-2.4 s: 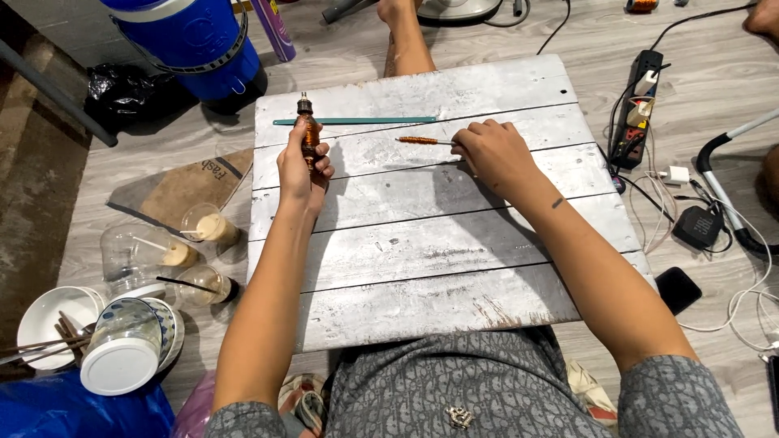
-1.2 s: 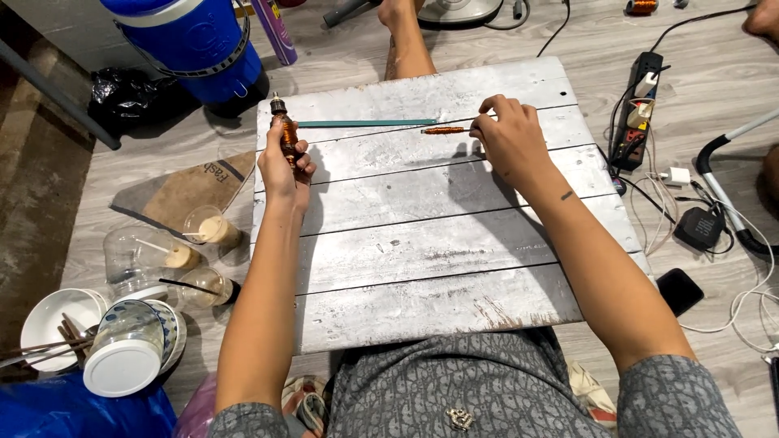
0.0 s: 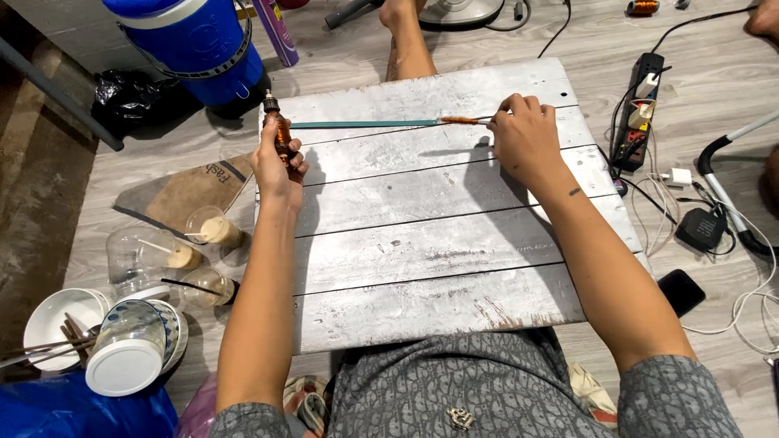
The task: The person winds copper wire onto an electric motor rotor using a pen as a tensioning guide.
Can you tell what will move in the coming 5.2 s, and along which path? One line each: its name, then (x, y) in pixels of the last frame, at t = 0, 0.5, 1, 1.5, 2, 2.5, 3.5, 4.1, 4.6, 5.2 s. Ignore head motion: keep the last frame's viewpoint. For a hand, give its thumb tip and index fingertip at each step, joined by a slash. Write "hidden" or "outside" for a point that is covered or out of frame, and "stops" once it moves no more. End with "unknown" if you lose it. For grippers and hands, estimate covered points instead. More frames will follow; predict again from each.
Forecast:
copper-wound motor rotor: (279, 133) (233, 142) (229, 138) (201, 150) (201, 142) (276, 135) (398, 169) (406, 189) (399, 195) (404, 199)
orange and silver pen: (477, 120) (492, 116) (500, 124) (510, 120) (510, 126) (500, 116) (525, 119) stops
left hand: (271, 121)/(288, 125) (215, 128)/(238, 132) (213, 124)/(234, 130) (182, 137)/(205, 140) (182, 133)/(204, 133) (268, 122)/(282, 124) (408, 181)/(408, 181) (395, 184)/(418, 175) (399, 187)/(396, 174) (390, 192)/(384, 172)
right hand: (493, 129)/(496, 127) (508, 121)/(511, 120) (515, 128)/(521, 129) (529, 125)/(534, 126) (526, 130)/(533, 133) (503, 135)/(501, 112) (416, 187)/(415, 194) (433, 182)/(422, 179) (414, 188)/(412, 179) (424, 202)/(415, 197)

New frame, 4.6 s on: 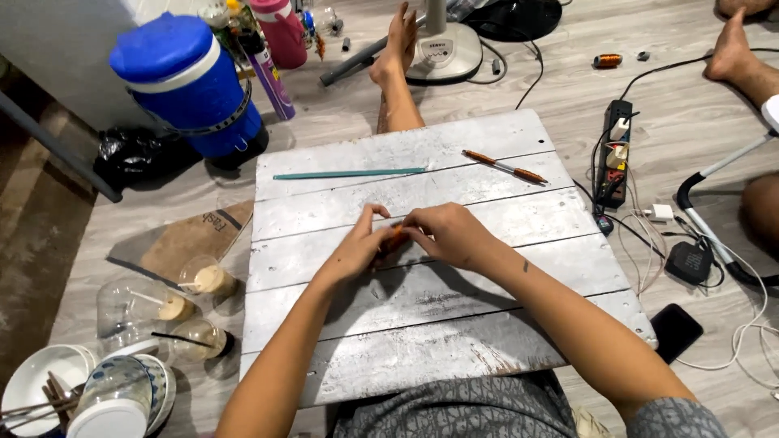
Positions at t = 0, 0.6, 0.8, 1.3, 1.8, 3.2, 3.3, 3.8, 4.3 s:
copper-wound motor rotor: (392, 240) (396, 244) (410, 269) (389, 226) (406, 259) (403, 247) (399, 244) (375, 208) (361, 198)
left hand: (391, 232)/(388, 220) (382, 238)/(376, 219) (397, 262)/(397, 242) (377, 224)/(376, 213) (387, 252)/(391, 223) (401, 243)/(393, 226) (398, 236)/(390, 223) (367, 202)/(381, 216) (369, 196)/(379, 205)
right hand: (405, 233)/(403, 225) (415, 246)/(407, 241) (412, 244)/(411, 237) (401, 245)/(406, 237) (413, 243)/(409, 232) (408, 240)/(418, 234) (408, 240)/(418, 234) (404, 240)/(393, 225) (416, 233)/(393, 208)

